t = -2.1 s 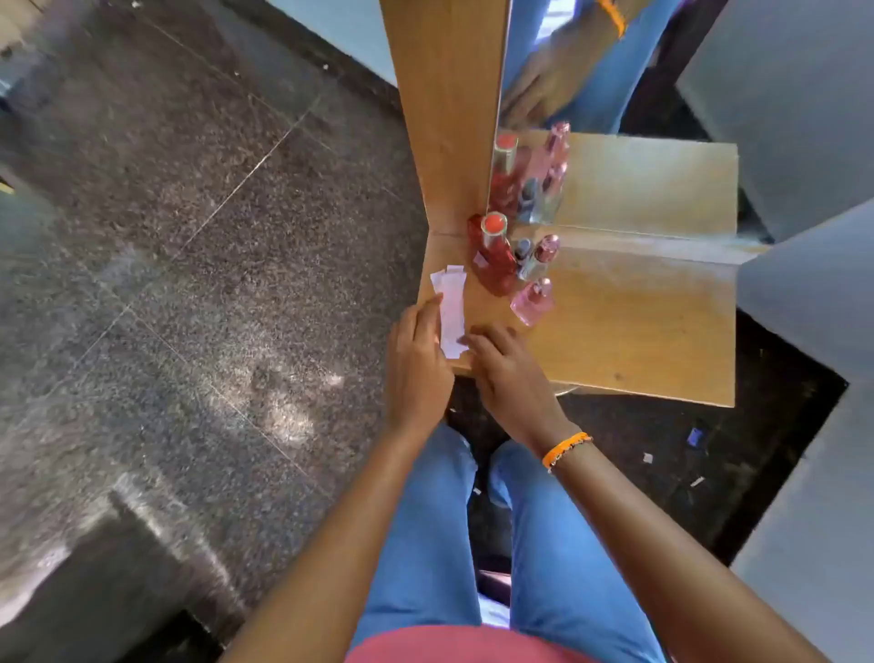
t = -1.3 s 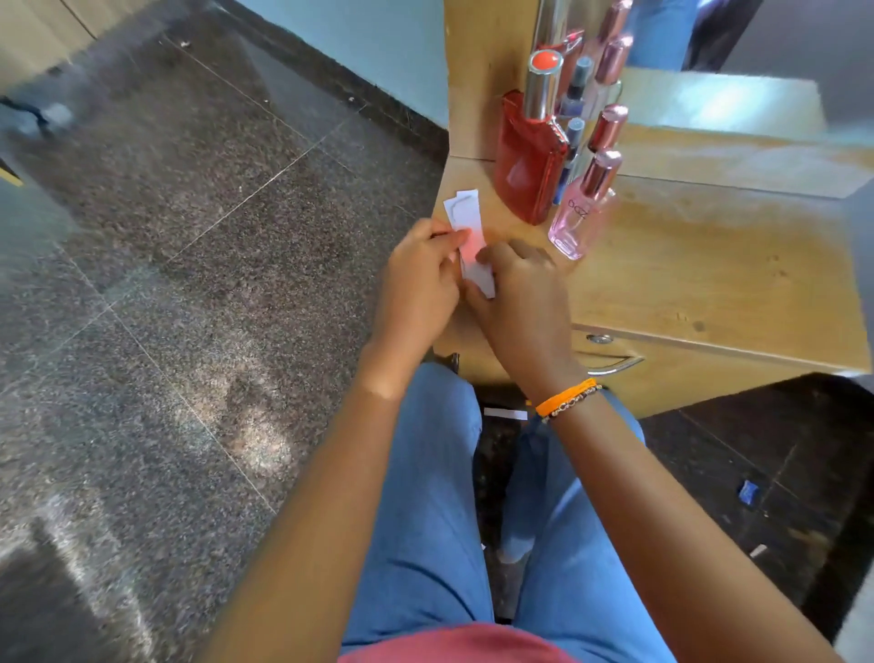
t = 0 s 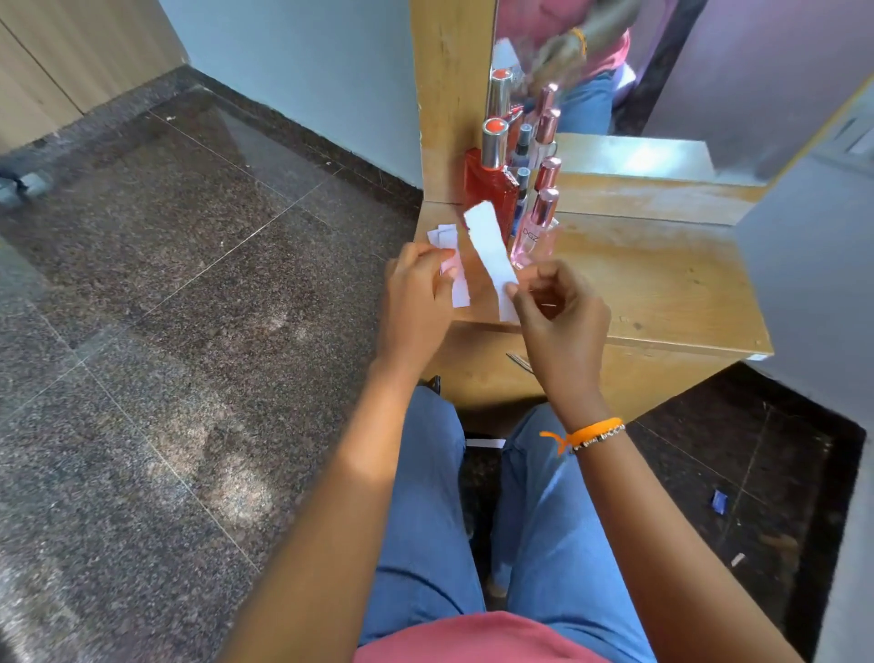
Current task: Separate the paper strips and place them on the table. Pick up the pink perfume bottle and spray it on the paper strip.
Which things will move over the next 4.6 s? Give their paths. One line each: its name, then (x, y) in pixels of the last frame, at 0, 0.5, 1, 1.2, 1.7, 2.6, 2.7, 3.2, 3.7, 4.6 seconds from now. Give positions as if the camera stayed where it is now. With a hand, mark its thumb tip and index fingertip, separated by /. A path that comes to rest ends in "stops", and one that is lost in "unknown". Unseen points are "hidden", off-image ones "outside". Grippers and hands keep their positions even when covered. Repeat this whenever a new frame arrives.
white paper strip: (493, 260) (572, 283) (576, 291) (576, 291) (576, 291) (576, 291) (576, 291) (578, 282) stops
pink perfume bottle: (530, 243) (530, 243) (532, 256) (539, 265) (559, 295) (599, 268) (611, 277) (638, 278) (638, 284) (632, 293)
metallic pink bottle cap: (544, 206) (544, 206) (557, 207) (562, 211) (608, 237) hidden hidden hidden hidden hidden
left hand: (445, 272)/(451, 254) (508, 285)/(519, 260) (502, 260)/(511, 230) (552, 261)/(557, 236) (571, 296)/(581, 273) (589, 263)/(602, 241) (578, 257)/(597, 238) (563, 287)/(564, 257) (556, 286)/(557, 263) (567, 279)/(562, 257)
right hand: (514, 284)/(522, 279) (568, 296)/(577, 289) (539, 246)/(543, 232) (547, 252)/(538, 234) (631, 173)/(633, 174) (587, 291)/(611, 241) (601, 295)/(619, 251) (624, 295)/(640, 255) (625, 280)/(635, 259) (623, 290)/(626, 271)

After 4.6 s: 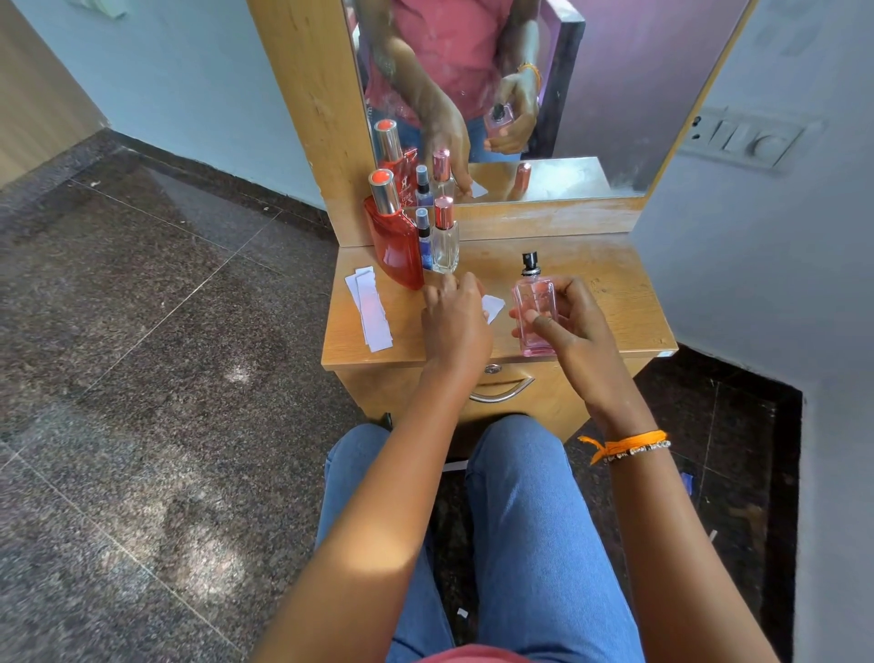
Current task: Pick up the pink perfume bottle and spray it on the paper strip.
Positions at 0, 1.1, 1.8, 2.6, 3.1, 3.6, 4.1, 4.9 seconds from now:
white paper strip: (490, 310) (474, 334) (473, 357) (479, 356) (484, 325) (489, 319) (494, 313) (494, 313)
pink perfume bottle: (535, 314) (529, 323) (511, 324) (508, 328) (524, 314) (530, 310) (543, 298) (497, 308)
metallic pink bottle cap: hidden hidden (555, 298) (555, 298) hidden hidden hidden (551, 262)
left hand: (483, 305)/(476, 285) (471, 296)/(474, 290) (469, 321)/(467, 302) (474, 323)/(467, 305) (482, 296)/(472, 276) (487, 334)/(486, 299) (485, 285)/(485, 259) (486, 308)/(494, 292)
right hand: (526, 313)/(525, 295) (510, 315)/(515, 294) (511, 339)/(485, 280) (514, 344)/(489, 292) (519, 334)/(507, 271) (518, 323)/(514, 265) (517, 291)/(532, 249) (544, 269)/(548, 245)

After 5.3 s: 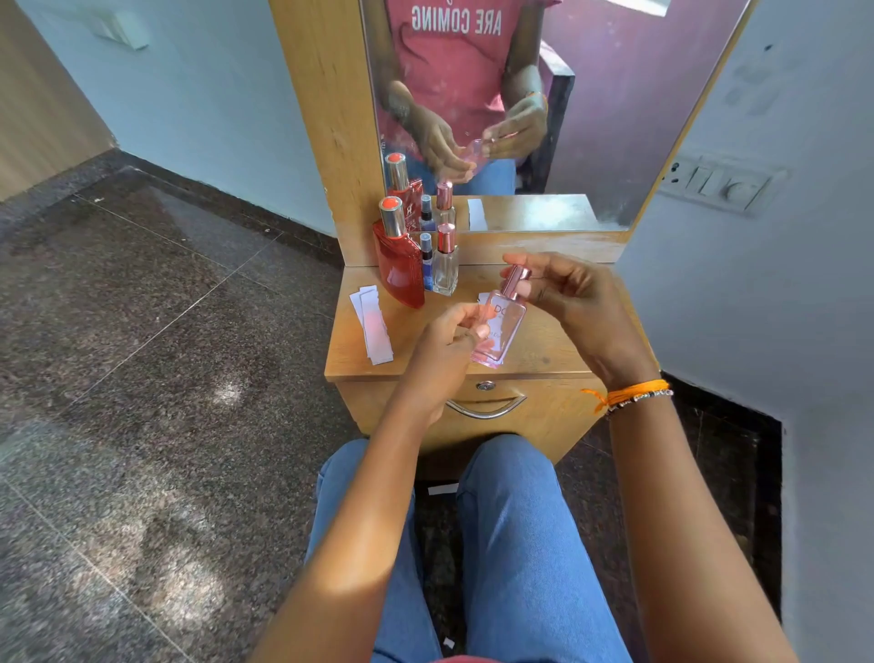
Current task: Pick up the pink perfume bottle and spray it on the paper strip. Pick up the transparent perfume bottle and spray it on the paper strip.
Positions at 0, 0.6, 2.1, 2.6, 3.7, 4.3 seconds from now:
white paper strip: (376, 324) (376, 324) (365, 319) (368, 322) (372, 321) (393, 313)
pink perfume bottle: (498, 328) (499, 321) (494, 278) stops
metallic pink bottle cap: (515, 282) (515, 280) (500, 246) stops
left hand: (482, 325)/(495, 309) (486, 322)/(489, 301) (370, 350)/(355, 318) (367, 351)/(358, 318) (378, 343)/(363, 315) (380, 315)/(381, 295)
right hand: (516, 288)/(509, 253) (502, 322)/(499, 293) (380, 335)/(366, 286) (384, 330)/(368, 297) (381, 311)/(379, 307) (398, 305)/(406, 293)

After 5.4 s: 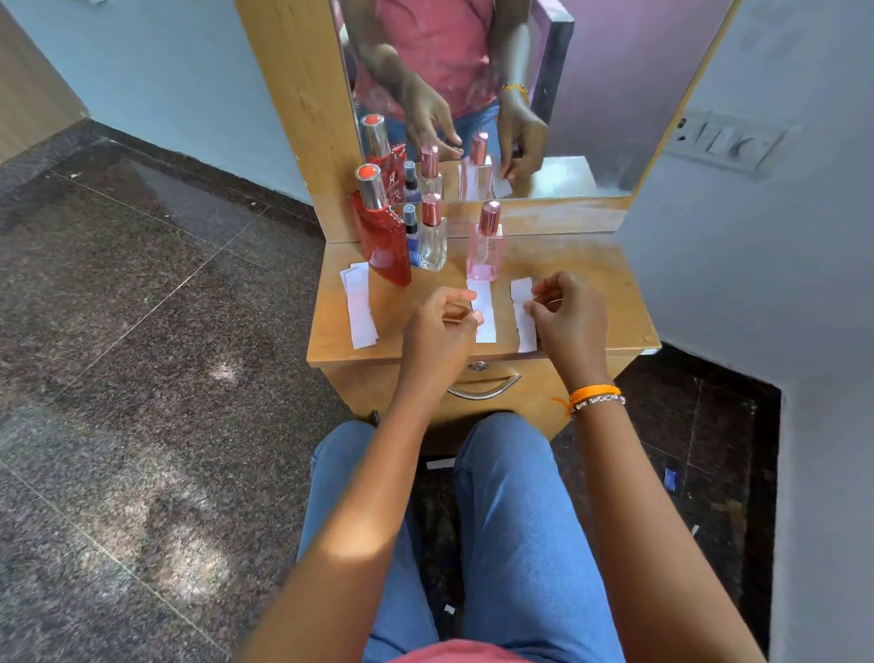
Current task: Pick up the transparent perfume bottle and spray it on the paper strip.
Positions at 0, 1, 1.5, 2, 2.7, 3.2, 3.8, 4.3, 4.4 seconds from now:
white paper strip: (524, 314) (522, 310) (522, 310) (522, 310) (522, 310) (530, 320) (503, 305) (501, 325) (500, 323)
transparent perfume bottle: (432, 246) (431, 247) (444, 296) (488, 315) (569, 302) (566, 299) (562, 315) stops
metallic rose bottle cap: (432, 209) (427, 216) (459, 250) (579, 300) hidden hidden hidden hidden hidden
left hand: (475, 312)/(475, 294) (420, 299)/(422, 276) (459, 296)/(454, 273) (497, 324)/(488, 293) (516, 306)/(525, 276) (518, 303)/(518, 281) (486, 293)/(494, 305) (482, 303)/(504, 284) (481, 303)/(508, 281)
right hand: (528, 304)/(530, 294) (445, 233)/(430, 180) (447, 261)/(454, 241) (580, 308)/(573, 294) (550, 326)/(564, 276) (551, 319)/(566, 261) (552, 297)/(536, 264) (566, 292)/(532, 258) (561, 294)/(536, 257)

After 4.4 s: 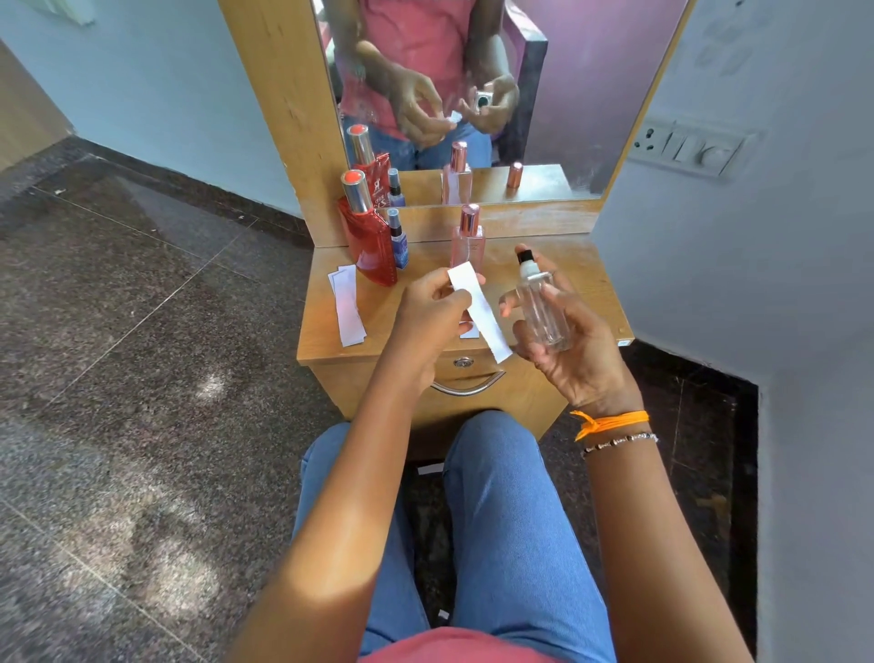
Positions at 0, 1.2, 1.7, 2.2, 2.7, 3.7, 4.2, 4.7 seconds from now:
white paper strip: (479, 312) (491, 302) (488, 306) (493, 312) (499, 326) (505, 301) (506, 309) (506, 309)
transparent perfume bottle: (544, 309) (544, 308) (516, 309) (516, 313) (544, 297) (556, 292) (535, 293) (504, 298)
left hand: (462, 298)/(487, 276) (488, 300)/(488, 283) (483, 310)/(481, 285) (486, 317)/(478, 290) (494, 306)/(484, 286) (502, 303)/(499, 284) (527, 299)/(535, 276) (491, 304)/(502, 273)
right hand: (536, 286)/(513, 253) (510, 300)/(523, 275) (506, 328)/(494, 262) (519, 328)/(498, 266) (542, 318)/(526, 257) (540, 302)/(540, 249) (529, 276)/(547, 235) (552, 295)/(542, 272)

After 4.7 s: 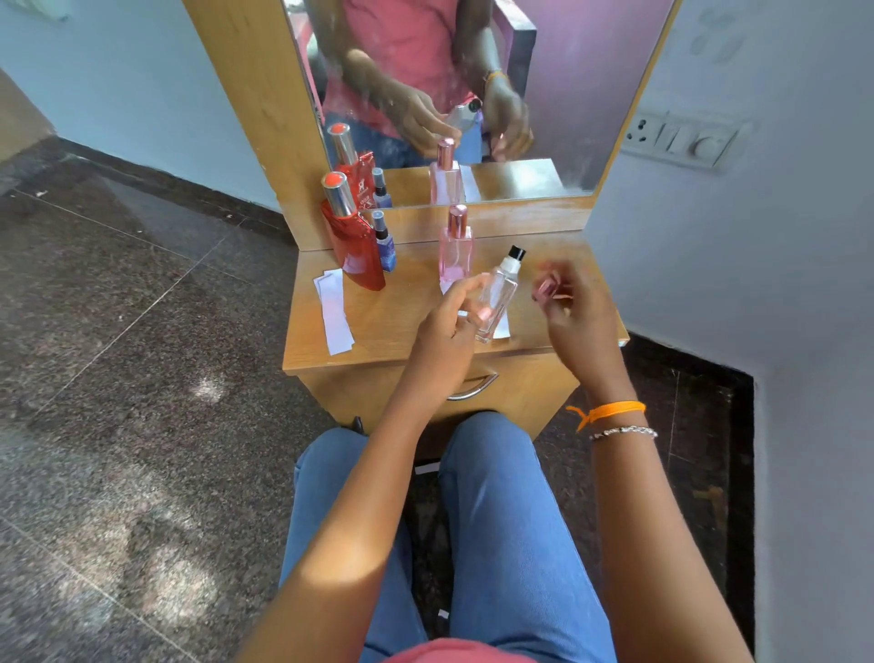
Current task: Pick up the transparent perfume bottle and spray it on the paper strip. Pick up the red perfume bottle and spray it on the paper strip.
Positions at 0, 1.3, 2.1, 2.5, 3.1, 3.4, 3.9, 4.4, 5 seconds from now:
transparent perfume bottle: (494, 302) (461, 314) (396, 287) (428, 277) (494, 260) stops
metallic rose bottle cap: (546, 287) (482, 274) (404, 247) (442, 233) (502, 224) stops
left hand: (482, 308)/(492, 276) (456, 316)/(463, 280) (363, 302)/(363, 277) (391, 314)/(400, 294) (444, 332)/(483, 316) (428, 329)/(468, 314) (334, 330)/(315, 310) (331, 334)/(322, 307) (329, 341)/(319, 310)
right hand: (544, 297)/(534, 273) (454, 275)/(486, 268) (399, 289)/(397, 253) (440, 281)/(438, 241) (506, 264)/(494, 231) (517, 270)/(519, 218) (350, 323)/(331, 278) (343, 320)/(330, 283) (338, 312)/(328, 280)

